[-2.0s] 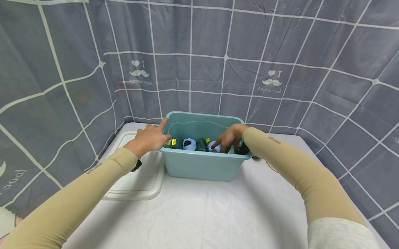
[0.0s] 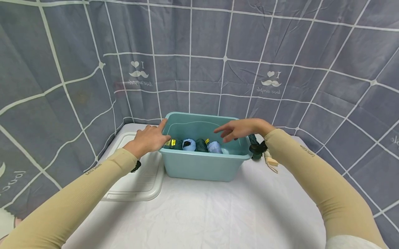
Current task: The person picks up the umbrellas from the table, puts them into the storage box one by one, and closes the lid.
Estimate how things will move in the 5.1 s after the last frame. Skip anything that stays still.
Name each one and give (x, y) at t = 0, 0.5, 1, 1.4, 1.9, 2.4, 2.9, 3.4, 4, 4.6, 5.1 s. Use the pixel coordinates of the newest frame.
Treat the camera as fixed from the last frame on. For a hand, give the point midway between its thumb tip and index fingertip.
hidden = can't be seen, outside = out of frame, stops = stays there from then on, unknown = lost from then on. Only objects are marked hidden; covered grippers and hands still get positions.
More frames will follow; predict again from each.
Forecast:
right hand: (216, 137) (224, 131) (234, 121) (246, 119) (258, 121) (265, 126) (274, 128) (275, 135) (274, 142) (270, 146) (268, 147)

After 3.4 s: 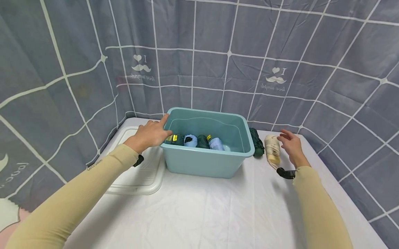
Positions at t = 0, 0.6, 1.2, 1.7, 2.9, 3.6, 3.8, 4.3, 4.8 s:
beige folded umbrella: (272, 149) (272, 149) (271, 149) (272, 149) (272, 137) (262, 125) (258, 123) (247, 123) (236, 127)
right hand: (278, 133) (277, 141) (273, 144) (271, 145) (272, 133) (261, 119) (256, 117) (243, 117) (230, 122)

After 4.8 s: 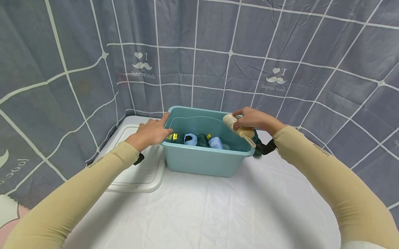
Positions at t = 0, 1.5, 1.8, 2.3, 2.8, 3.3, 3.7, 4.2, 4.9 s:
beige folded umbrella: (238, 127) (230, 141) (229, 142) stops
right hand: (231, 121) (223, 141) (224, 139) (222, 127) (230, 118) (244, 114) (253, 116) (256, 124) (254, 133)

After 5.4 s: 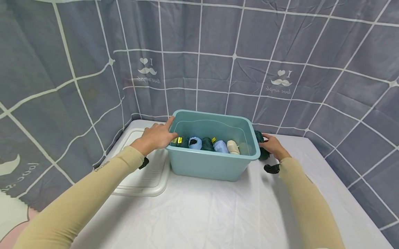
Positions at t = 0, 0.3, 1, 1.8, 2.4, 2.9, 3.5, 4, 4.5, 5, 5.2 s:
dark green folded umbrella: (262, 146) (262, 145) (262, 146) (264, 135) (263, 126) (256, 122) (243, 126) (231, 131) (223, 135) (220, 141) (219, 141)
right hand: (258, 139) (258, 140) (259, 140) (263, 128) (262, 118) (254, 113) (238, 118) (226, 124) (217, 130) (215, 136) (214, 137)

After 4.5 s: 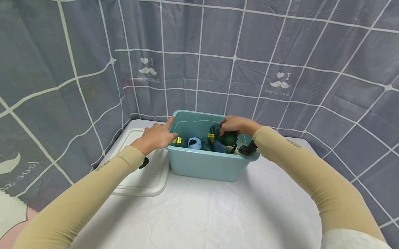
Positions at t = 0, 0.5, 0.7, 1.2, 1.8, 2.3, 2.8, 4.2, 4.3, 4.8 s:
dark green folded umbrella: (223, 136) (221, 141) (219, 142) (215, 143) stops
right hand: (217, 131) (215, 137) (213, 137) (216, 136) (229, 125) (241, 126) (246, 131) stops

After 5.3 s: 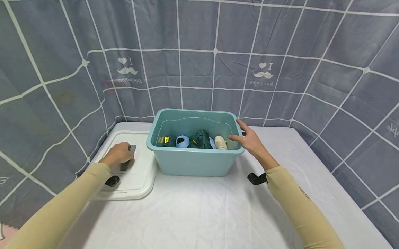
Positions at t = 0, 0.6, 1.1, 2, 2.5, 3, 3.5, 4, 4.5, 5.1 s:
white box lid with gray handle: (128, 158) (125, 140) (116, 122) (147, 109) (168, 114) (182, 119) (191, 123) (197, 124) stops
left hand: (127, 153) (124, 133) (116, 115) (148, 100) (169, 107) (181, 114) (190, 118) (197, 120) (197, 120) (158, 117)

